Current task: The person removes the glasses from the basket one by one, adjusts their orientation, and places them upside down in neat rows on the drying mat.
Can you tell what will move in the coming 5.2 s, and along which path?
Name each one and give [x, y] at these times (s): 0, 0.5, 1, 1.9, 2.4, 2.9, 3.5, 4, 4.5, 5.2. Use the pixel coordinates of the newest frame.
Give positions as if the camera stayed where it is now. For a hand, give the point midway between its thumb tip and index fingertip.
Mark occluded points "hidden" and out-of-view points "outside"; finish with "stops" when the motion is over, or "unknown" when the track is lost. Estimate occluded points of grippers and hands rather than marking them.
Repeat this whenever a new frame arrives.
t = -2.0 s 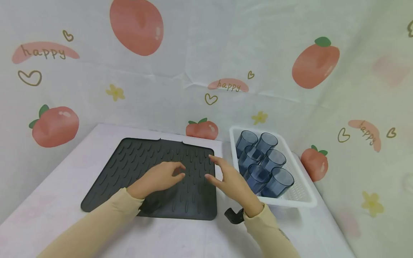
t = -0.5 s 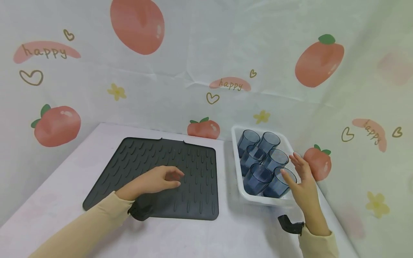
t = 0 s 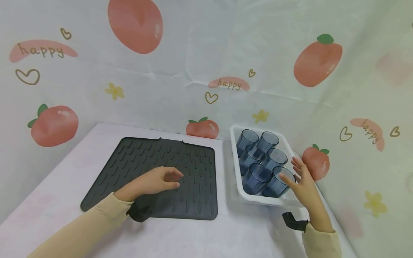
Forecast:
blue translucent glass: [278, 183] [278, 183] [278, 183] [278, 182] [278, 182] [281, 180] [288, 175] [296, 169] [297, 162] [260, 163]
right hand: [287, 166] [284, 172] [282, 174] [279, 177] [278, 176] [282, 171] [291, 166] [298, 161] [302, 157] [272, 160]

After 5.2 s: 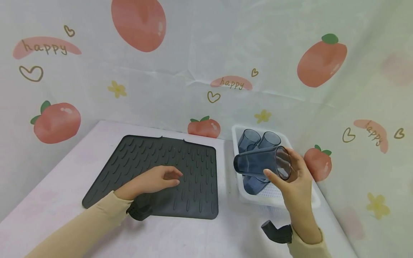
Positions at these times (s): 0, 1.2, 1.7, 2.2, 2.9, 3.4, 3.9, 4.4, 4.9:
blue translucent glass: [263, 163] [213, 174] [209, 173] [206, 173] [203, 172] [196, 170] [188, 164] [180, 162] [172, 160]
right hand: [274, 160] [227, 172] [223, 170] [220, 171] [221, 173] [232, 174] [229, 178] [227, 179] [226, 180]

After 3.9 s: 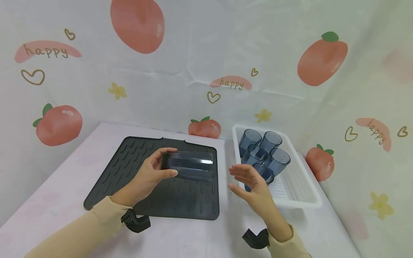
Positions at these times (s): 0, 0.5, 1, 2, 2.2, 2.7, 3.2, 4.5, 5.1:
blue translucent glass: [188, 165] [180, 163] [172, 161] [158, 150] [154, 147] [149, 140] [143, 138] [138, 139] [139, 139]
left hand: [174, 162] [165, 156] [161, 153] [152, 143] [149, 138] [145, 131] [140, 127] [135, 128] [135, 128]
right hand: [229, 178] [227, 179] [226, 180] [225, 181] [225, 181] [224, 182] [223, 183] [220, 186] [218, 190]

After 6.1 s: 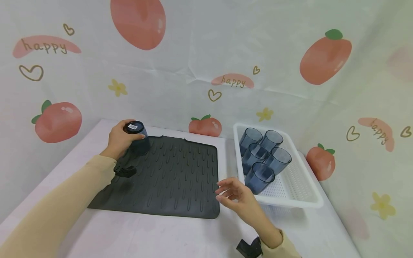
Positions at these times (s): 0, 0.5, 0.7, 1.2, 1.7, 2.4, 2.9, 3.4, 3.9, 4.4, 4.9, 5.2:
left hand: [134, 128] [135, 127] [135, 128] [135, 127] [134, 127] [136, 127] [135, 127] [134, 125] [134, 116] [158, 139] [176, 170] [181, 183]

